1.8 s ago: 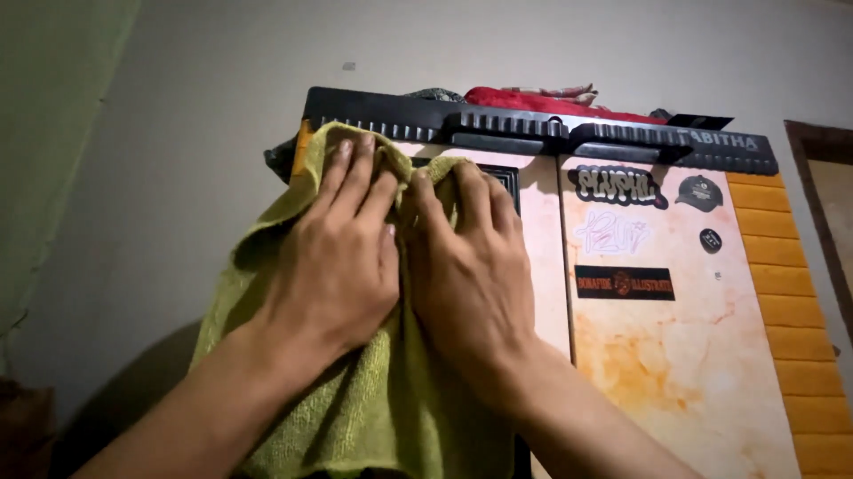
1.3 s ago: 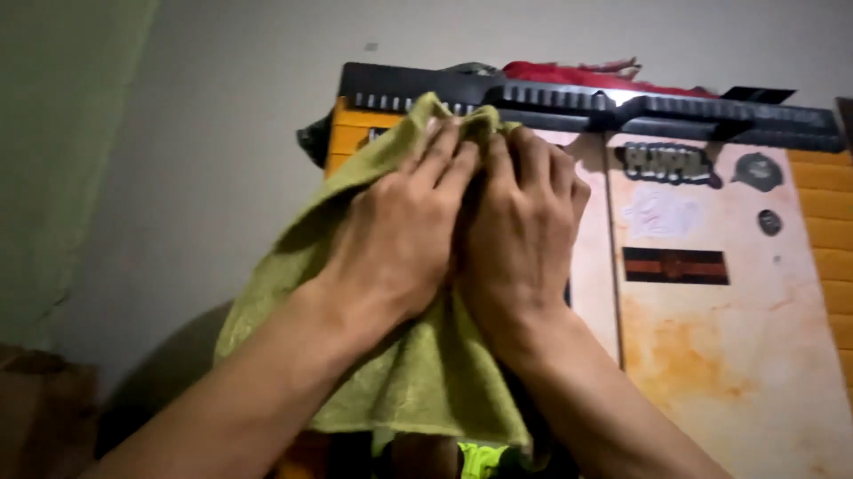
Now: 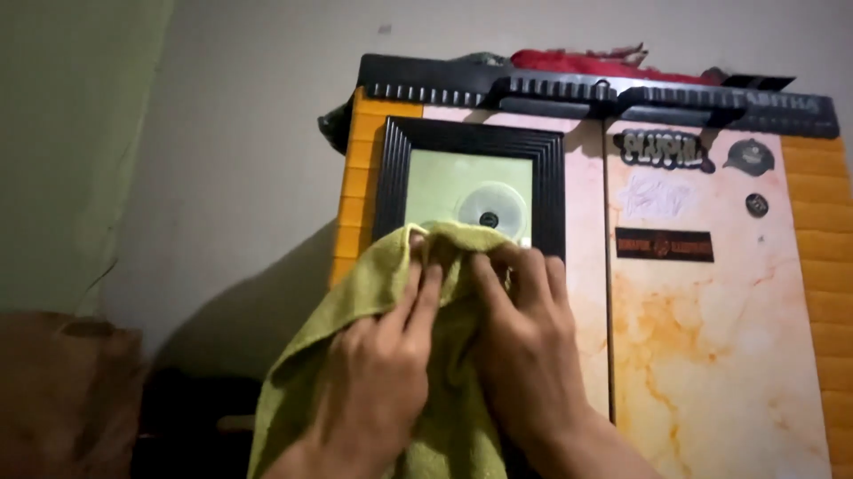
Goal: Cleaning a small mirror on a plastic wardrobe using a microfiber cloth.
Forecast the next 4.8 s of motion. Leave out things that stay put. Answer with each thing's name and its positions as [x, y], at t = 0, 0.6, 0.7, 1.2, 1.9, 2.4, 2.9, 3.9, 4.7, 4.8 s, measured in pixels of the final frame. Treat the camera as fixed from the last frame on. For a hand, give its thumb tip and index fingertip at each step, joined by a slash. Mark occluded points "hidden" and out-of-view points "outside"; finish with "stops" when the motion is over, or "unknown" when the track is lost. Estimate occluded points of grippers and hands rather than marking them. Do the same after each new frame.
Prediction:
green microfiber cloth: [407, 373] [405, 343] [408, 333] [412, 284] [403, 297] [411, 330] [396, 331] [398, 352] [394, 382] [393, 405]
left hand: [404, 293]/[429, 239] [424, 282]/[434, 204] [423, 270]/[431, 190] [428, 238]/[413, 164] [422, 234]/[420, 169] [415, 261]/[417, 203] [410, 287]/[415, 221] [404, 307]/[418, 248] [397, 330]/[409, 264] [401, 344]/[411, 280]
right hand: [489, 278]/[476, 224] [482, 252]/[481, 191] [479, 235]/[481, 178] [479, 205]/[476, 167] [454, 228]/[461, 173] [486, 253]/[476, 215] [470, 273]/[474, 220] [476, 291]/[484, 235] [473, 302]/[482, 258] [474, 318]/[484, 263]

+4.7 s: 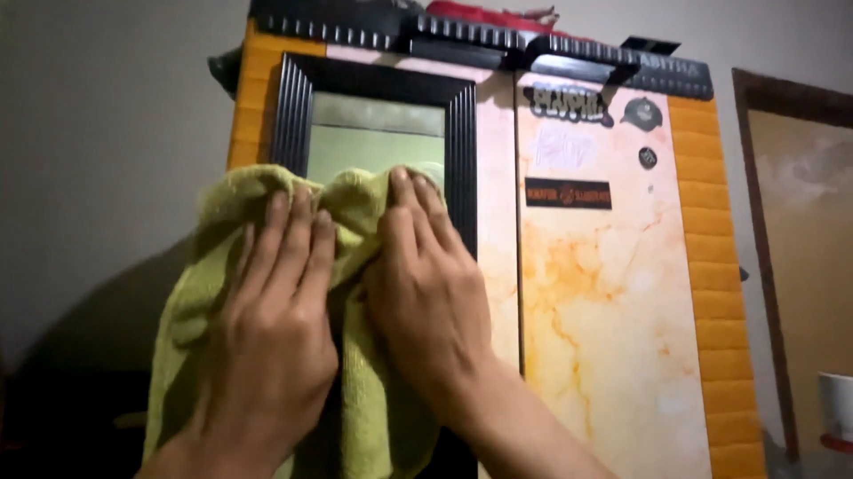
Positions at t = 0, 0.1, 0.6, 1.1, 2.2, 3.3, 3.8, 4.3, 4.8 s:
green microfiber cloth: [307, 333] [305, 356] [304, 365] [294, 411] outside outside outside outside outside
left hand: [309, 278]/[320, 206] [314, 293]/[322, 224] [308, 320]/[319, 253] [331, 367]/[317, 294] outside outside outside outside outside
right hand: [391, 246]/[399, 198] [392, 262]/[401, 203] [393, 280]/[404, 220] [381, 308]/[396, 270] outside outside outside outside outside

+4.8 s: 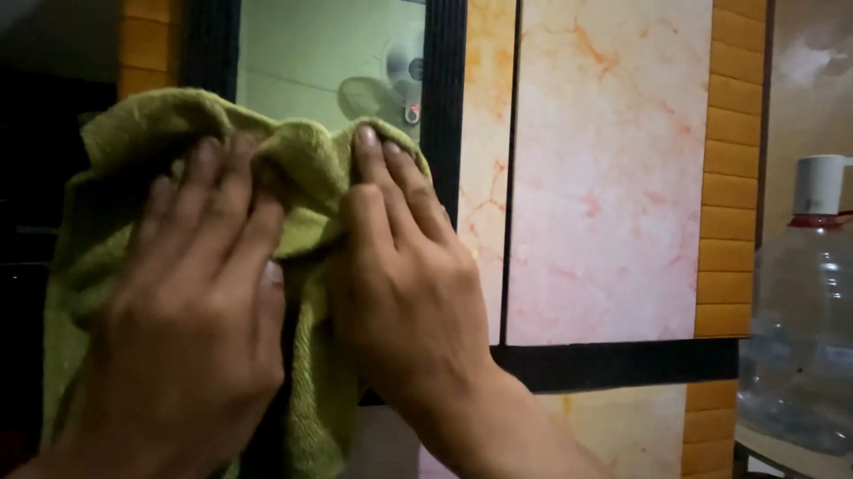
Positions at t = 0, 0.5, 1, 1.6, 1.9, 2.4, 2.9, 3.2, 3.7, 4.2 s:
green microfiber cloth: [233, 293] [236, 300] [253, 226] [266, 243] [258, 210] [286, 69] outside outside outside outside
left hand: [271, 265]/[264, 187] [276, 258]/[264, 185] [289, 169]/[247, 65] [236, 116]/[239, 103] [288, 148]/[237, 51] [298, 104]/outside outside outside outside outside
right hand: [352, 223]/[363, 190] [355, 220]/[353, 189] [367, 153]/[354, 107] [371, 157]/[362, 114] [381, 95]/[374, 43] outside outside outside outside outside

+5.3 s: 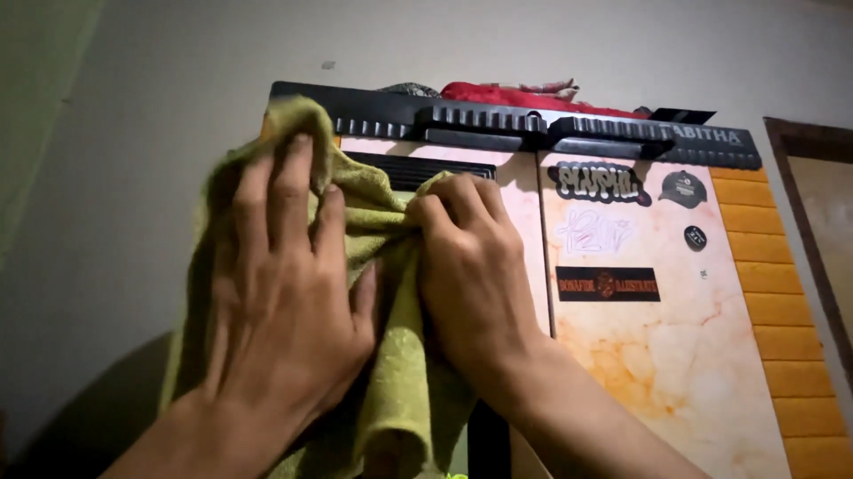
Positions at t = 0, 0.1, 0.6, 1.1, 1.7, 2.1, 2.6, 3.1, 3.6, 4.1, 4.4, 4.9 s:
green microfiber cloth: [340, 299] [345, 300] [331, 318] [332, 333] [326, 346] [323, 369] [332, 344] [329, 333] [316, 353] [310, 332] [318, 348] [322, 332]
left hand: [371, 266]/[327, 193] [371, 254]/[321, 182] [351, 270]/[337, 216] [341, 291]/[331, 226] [329, 306]/[327, 240] [321, 338]/[317, 268] [330, 309]/[331, 249] [336, 279]/[336, 213] [323, 291]/[325, 232] [328, 294]/[334, 238] [332, 290]/[343, 215] [347, 274]/[349, 215]
right hand: [436, 244]/[420, 219] [436, 237]/[419, 212] [435, 249]/[411, 213] [426, 254]/[408, 228] [417, 264]/[395, 241] [424, 297]/[399, 262] [429, 267]/[408, 234] [434, 251]/[411, 218] [416, 261]/[395, 232] [401, 269]/[377, 238] [405, 262]/[381, 237] [414, 253]/[397, 220]

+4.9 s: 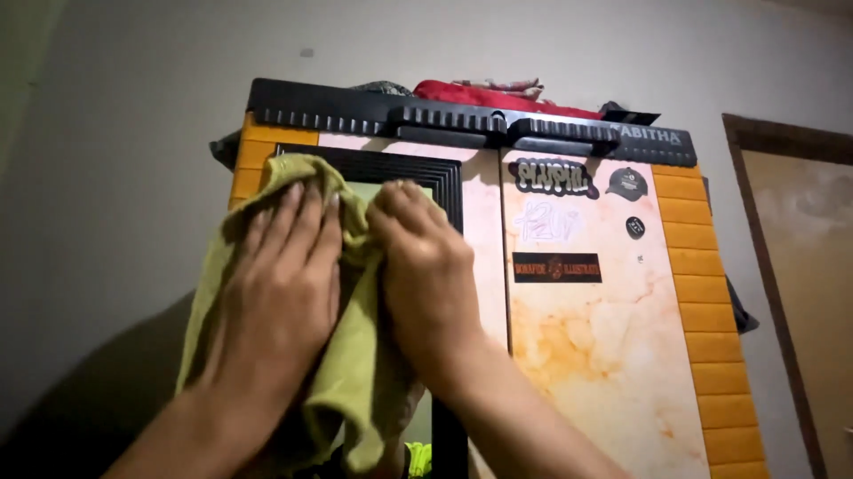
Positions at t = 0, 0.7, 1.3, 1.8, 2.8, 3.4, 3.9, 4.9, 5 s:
green microfiber cloth: [309, 309] [303, 306] [312, 330] [311, 311] [316, 345] [314, 316] [320, 375] outside outside
left hand: [331, 257]/[332, 204] [325, 266]/[326, 209] [320, 259]/[336, 208] [321, 260]/[336, 212] [325, 290]/[327, 236] [324, 257]/[336, 224] [313, 332]/[330, 300] outside/[304, 469] outside
right hand: [392, 238]/[376, 209] [400, 252]/[380, 217] [397, 242]/[379, 218] [390, 246]/[376, 221] [401, 273]/[383, 243] [400, 245]/[385, 217] [399, 297]/[378, 281] [395, 473]/[374, 451] outside

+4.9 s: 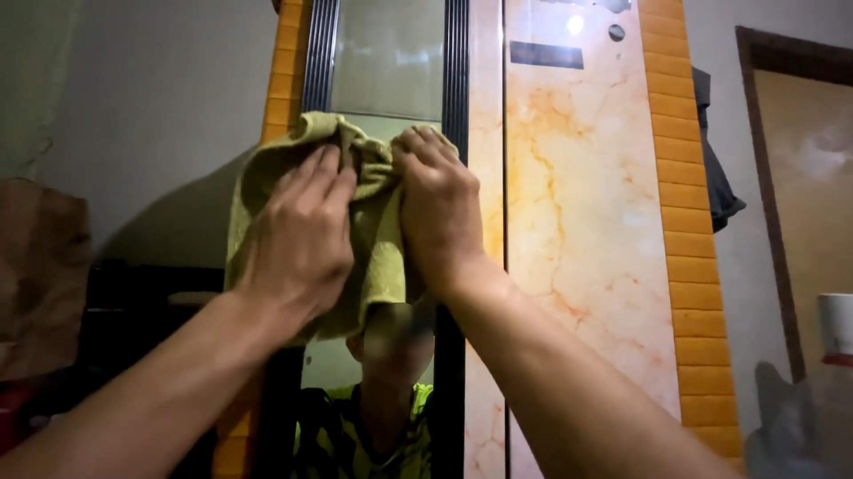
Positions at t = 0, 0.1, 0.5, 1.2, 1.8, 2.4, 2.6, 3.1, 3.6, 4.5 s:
green microfiber cloth: [340, 229] [338, 249] [331, 293] [321, 385] [317, 452] [327, 450] [327, 400] [331, 275] [338, 185] [360, 149]
left hand: [328, 197]/[347, 163] [323, 216]/[344, 179] [322, 266]/[337, 216] [318, 358]/[332, 304] [321, 413]/[325, 374] [338, 422]/[333, 362] [346, 361]/[339, 302] [356, 239]/[337, 164] [356, 125]/[335, 64] [326, 52]/[328, 53]
right hand: [413, 165]/[398, 143] [411, 181]/[396, 159] [411, 224]/[393, 195] [407, 322]/[390, 287] [406, 396]/[385, 358] [411, 377]/[390, 341] [413, 334]/[392, 301] [415, 218]/[397, 179] [419, 130]/[402, 91] [436, 68]/[434, 91]

